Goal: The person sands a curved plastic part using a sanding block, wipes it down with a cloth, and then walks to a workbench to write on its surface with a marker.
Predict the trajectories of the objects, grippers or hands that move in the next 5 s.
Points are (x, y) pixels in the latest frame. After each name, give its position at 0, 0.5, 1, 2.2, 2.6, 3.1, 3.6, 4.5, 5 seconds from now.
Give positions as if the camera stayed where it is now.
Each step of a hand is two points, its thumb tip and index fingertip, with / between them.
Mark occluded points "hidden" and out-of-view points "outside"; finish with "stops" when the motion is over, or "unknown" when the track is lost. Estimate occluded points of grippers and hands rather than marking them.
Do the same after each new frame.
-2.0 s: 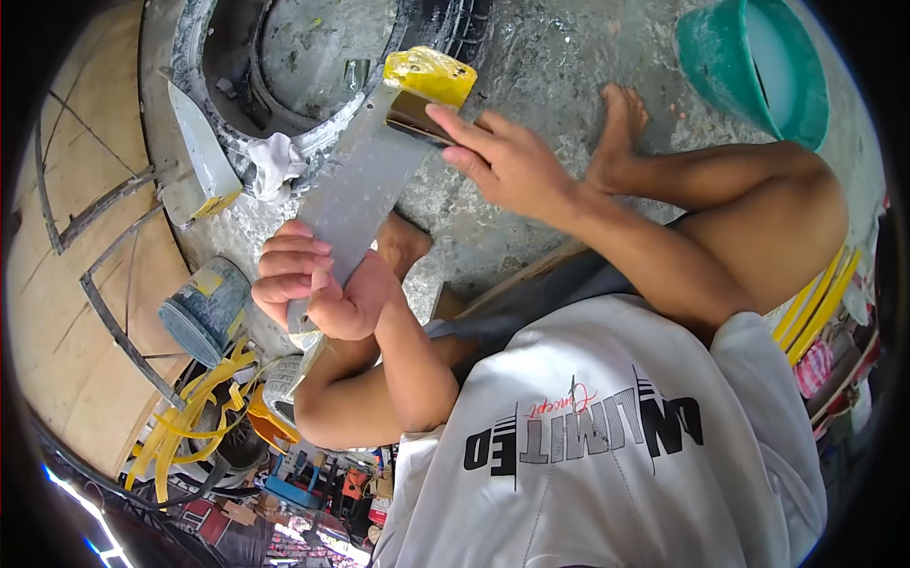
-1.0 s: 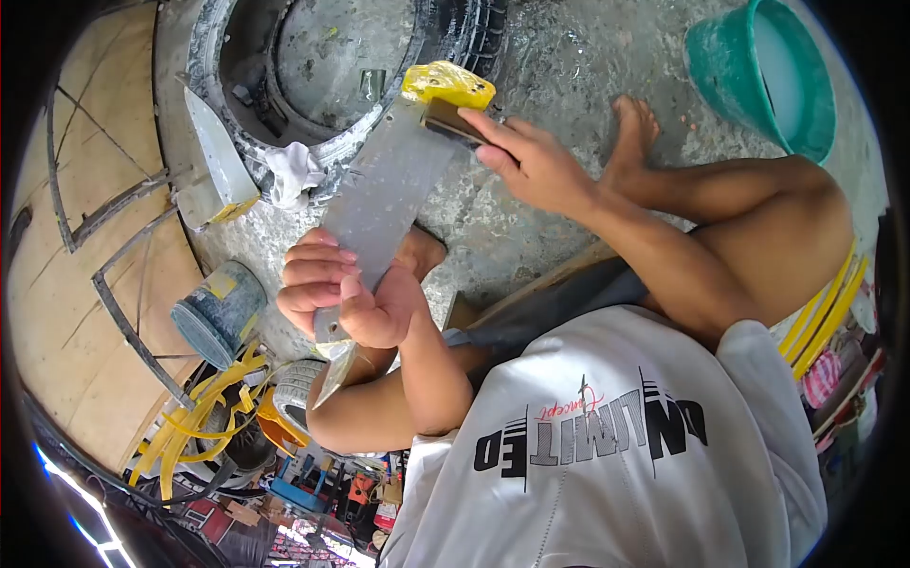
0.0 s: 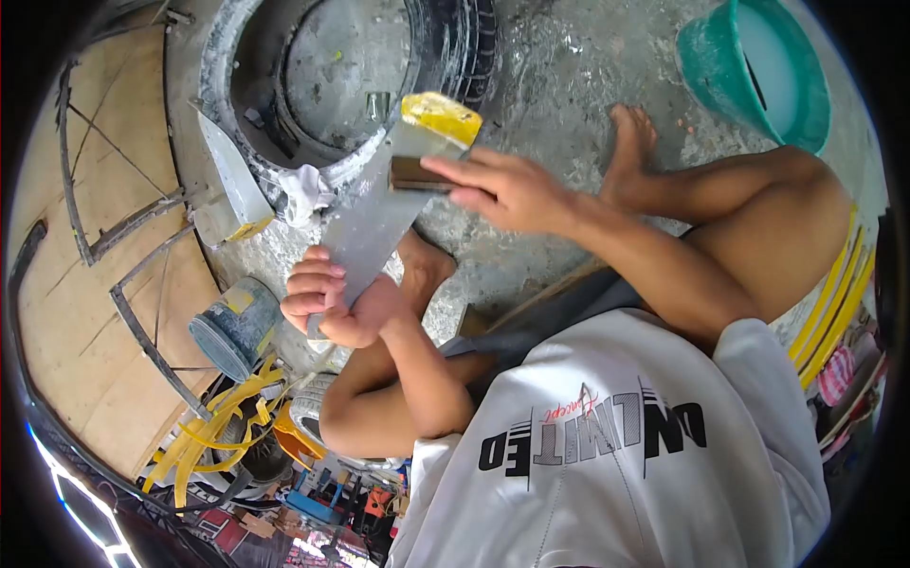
curved gray plastic part with yellow end: (381, 203) (394, 133) (403, 146) (421, 123) (426, 120) (424, 123) (440, 157) (426, 127) (419, 126)
dark sanding block: (424, 175) (471, 118) (446, 91) outside (771, 63) (463, 174) (429, 142) (444, 197) (422, 162)
left hand: (328, 294)/(324, 301) (339, 235)/(334, 204) (372, 248)/(404, 236) (433, 206)/(465, 203) (436, 209)/(463, 204) (443, 207)/(469, 208) (449, 214)/(475, 216) (422, 196)/(449, 187) (438, 204)/(469, 200)
right hand: (463, 202)/(432, 167) (499, 148)/(478, 100) (470, 122)/(439, 97) outside (773, 70)/(773, 61) (496, 206)/(465, 180) (463, 163)/(433, 140) (464, 207)/(443, 183) (453, 186)/(437, 158)

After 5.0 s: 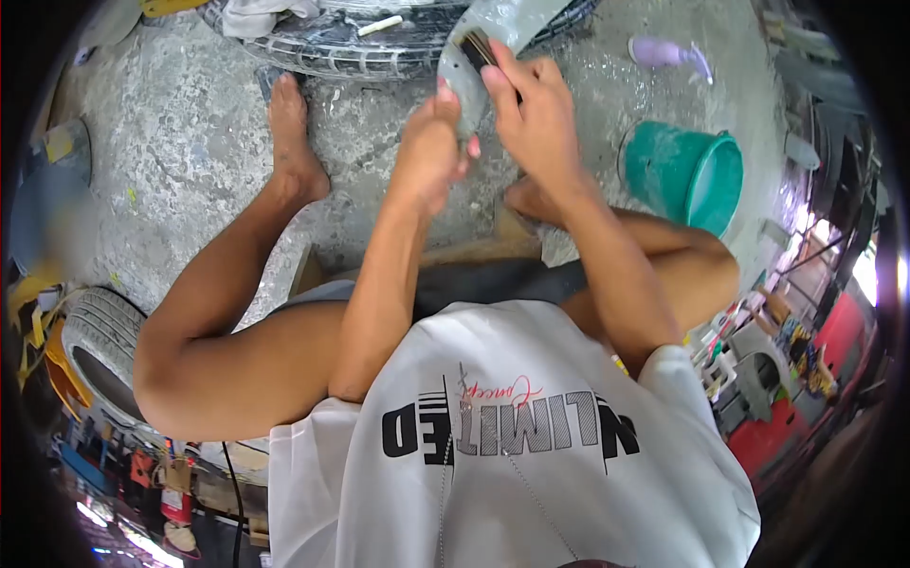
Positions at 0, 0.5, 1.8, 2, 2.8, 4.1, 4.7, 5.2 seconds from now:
curved gray plastic part with yellow end: (479, 26) (497, 22) stops
dark sanding block: (483, 54) (574, 112) (541, 197) (536, 215) outside outside outside (536, 66)
small white stick: (380, 26) (380, 26) (380, 26) (380, 26) (390, 19) (449, 102) (379, 31) (379, 31)
left hand: (449, 102)/(476, 121) (417, 62)/(413, 64) (505, 165)/(502, 115) (500, 182)/(493, 126) (387, 19)/(386, 13) (446, 82)/(463, 76) (406, 87)/(409, 96) (452, 104)/(467, 116)
right hand: (495, 97)/(498, 63) (617, 85)/(557, 83) (579, 163)/(507, 120) (562, 175)/(474, 155) (559, 9)/outside (581, 9)/outside (565, 4)/outside (533, 81)/(539, 40)

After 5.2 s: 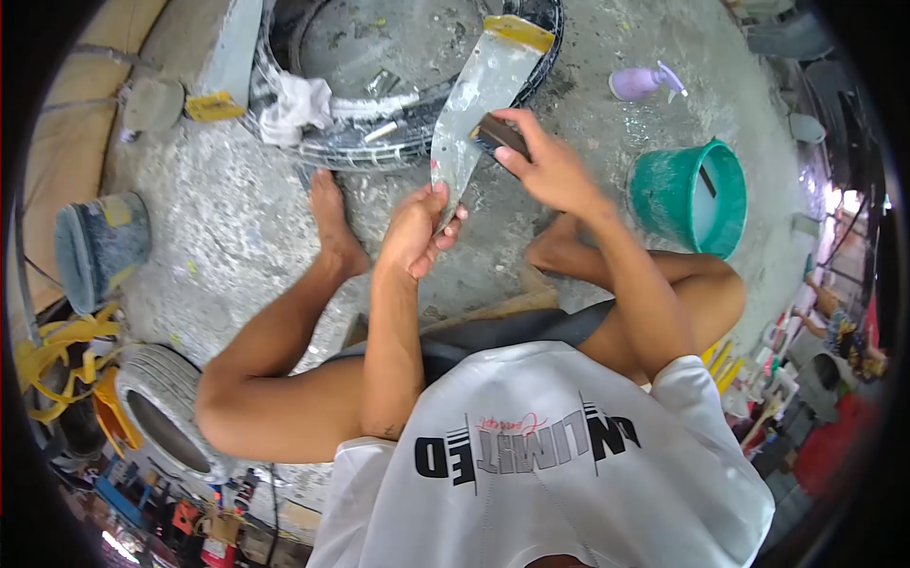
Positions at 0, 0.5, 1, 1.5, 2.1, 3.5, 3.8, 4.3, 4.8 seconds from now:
curved gray plastic part with yellow end: (472, 106) (472, 116) (473, 117) (462, 147) (468, 119) (477, 109) (477, 102) (478, 104) (476, 118)
dark sanding block: (502, 138) (477, 175) (480, 185) (461, 117) (523, 113) (491, 186) (480, 138) (483, 133) (479, 91)
left hand: (444, 184)/(459, 191) (449, 183)/(466, 193) (450, 184)/(471, 192) (453, 186)/(471, 194) (445, 179)/(469, 195) (457, 176)/(483, 185) (464, 179)/(491, 186) (460, 178)/(491, 190) (467, 187)/(494, 200)
right hand: (501, 151)/(500, 115) (473, 183)/(472, 152) (475, 200)/(478, 163) (467, 134)/(470, 103) (521, 128)/(517, 86) (489, 198)/(486, 166) (487, 156)/(487, 126) (486, 146)/(489, 120) (485, 112)/(487, 85)

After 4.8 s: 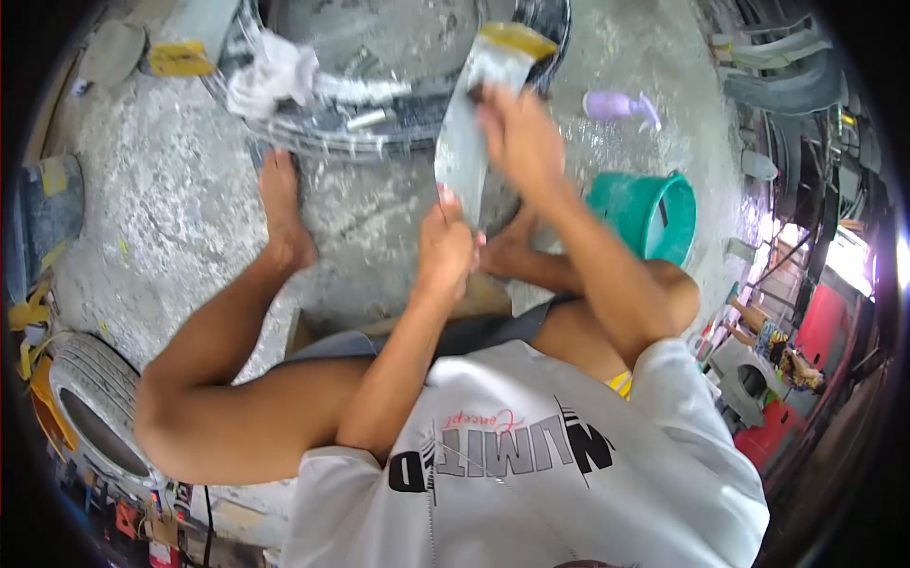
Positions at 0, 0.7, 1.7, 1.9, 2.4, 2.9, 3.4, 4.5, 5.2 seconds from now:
curved gray plastic part with yellow end: (466, 121) (470, 119) (474, 110) (468, 125) (458, 135) (549, 167) (562, 122) (586, 100) (336, 84)
dark sanding block: (482, 95) (494, 106) (479, 137) (499, 62) (557, 110) (501, 164) (575, 143) (512, 145) (673, 359)
left hand: (450, 194)/(472, 209) (449, 194)/(479, 220) (443, 188)/(471, 216) (447, 191)/(468, 215) (410, 207)/(404, 189) (502, 246)/(482, 175) (542, 65)/(524, 70) (586, 20)/(576, 21) unknown
right hand: (483, 119)/(491, 91) (500, 132)/(498, 103) (484, 161)/(478, 134) (505, 95)/(502, 73) (545, 132)/(559, 81) (508, 178)/(488, 113) (563, 158)/(579, 136) (510, 168)/(522, 128) (673, 368)/(668, 321)

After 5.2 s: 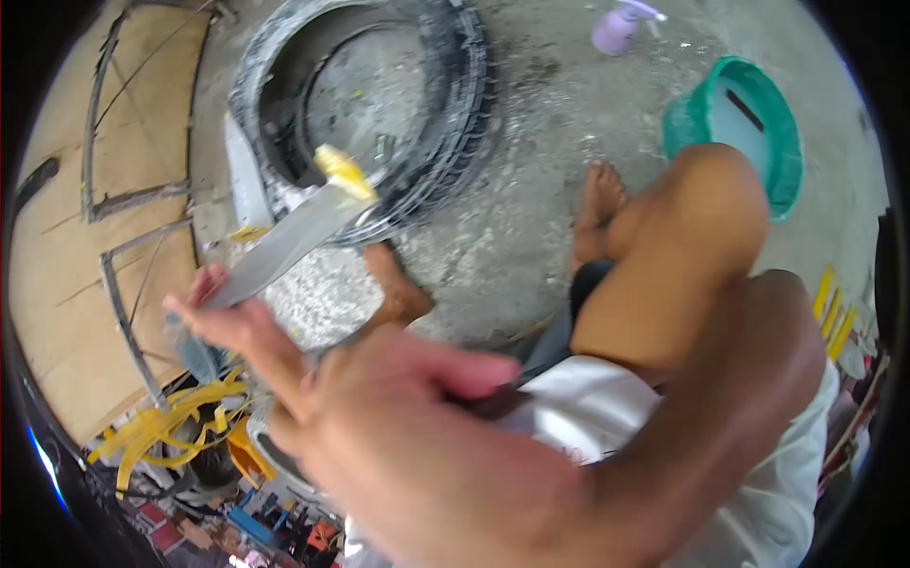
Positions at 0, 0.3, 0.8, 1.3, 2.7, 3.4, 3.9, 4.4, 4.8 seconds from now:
curved gray plastic part with yellow end: (294, 234) (245, 274) (270, 225) (334, 206) (427, 223) (437, 214) (411, 196) (422, 195) (426, 193)
dark sanding block: (491, 405) (457, 394) (319, 385) (438, 174) (445, 134) (474, 168) (451, 138) (438, 138) (448, 189)
left hand: (167, 301)/(199, 287) (128, 378)/(153, 356) (159, 305)/(200, 297) (268, 230)/(280, 255) (418, 273)/(447, 257) (451, 265)/(470, 262) (435, 248)/(453, 242) (445, 248)/(465, 242) (446, 241)/(472, 244)
right hand: (451, 418)/(378, 363) (412, 434)/(325, 384) (309, 392)/(245, 357) (452, 199)/(439, 156) (464, 146)/(434, 119) (487, 192)/(482, 159) (450, 151)/(443, 107) (442, 151)/(425, 115) (447, 195)/(436, 172)

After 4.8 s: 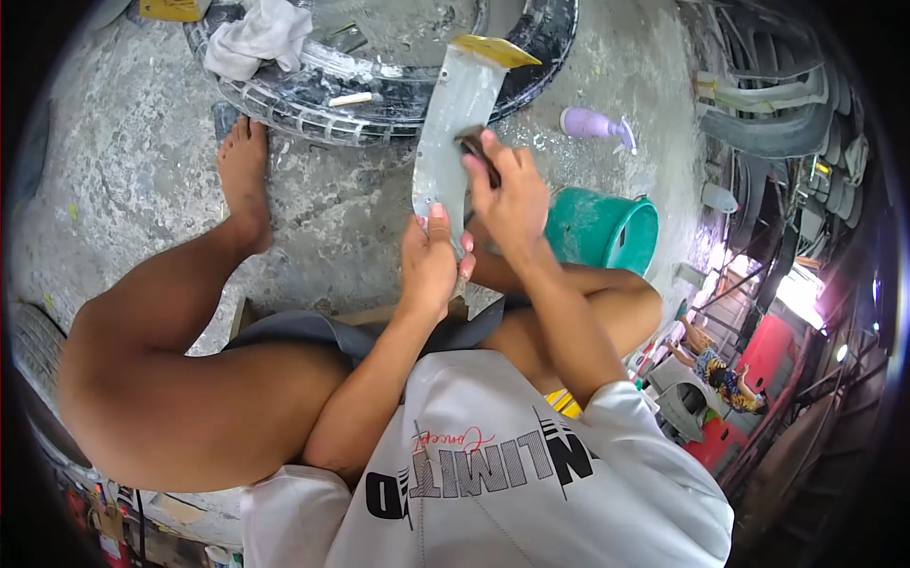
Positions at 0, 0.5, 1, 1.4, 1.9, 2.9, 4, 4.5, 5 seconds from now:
curved gray plastic part with yellow end: (449, 138) (447, 145) (440, 138) (440, 141) (444, 142) (445, 137) (451, 137) (462, 115) outside
dark sanding block: (479, 153) (486, 87) (458, 136) (469, 92) (476, 127) (452, 180) (452, 186) (513, 141) (580, 98)
left hand: (437, 199)/(454, 217) (439, 213)/(454, 226) (436, 200)/(453, 213) (436, 199)/(454, 214) (437, 201)/(453, 215) (425, 202)/(450, 220) (417, 202)/(446, 219) (421, 215)/(436, 221) (193, 336)/(215, 244)
right hand: (471, 157)/(483, 131) (478, 101)/(487, 77) (460, 151)/(462, 127) (468, 110)/(474, 85) (475, 144)/(482, 119) (461, 196)/(465, 172) (458, 203)/(458, 175) (547, 188)/(518, 135) (575, 116)/(584, 69)

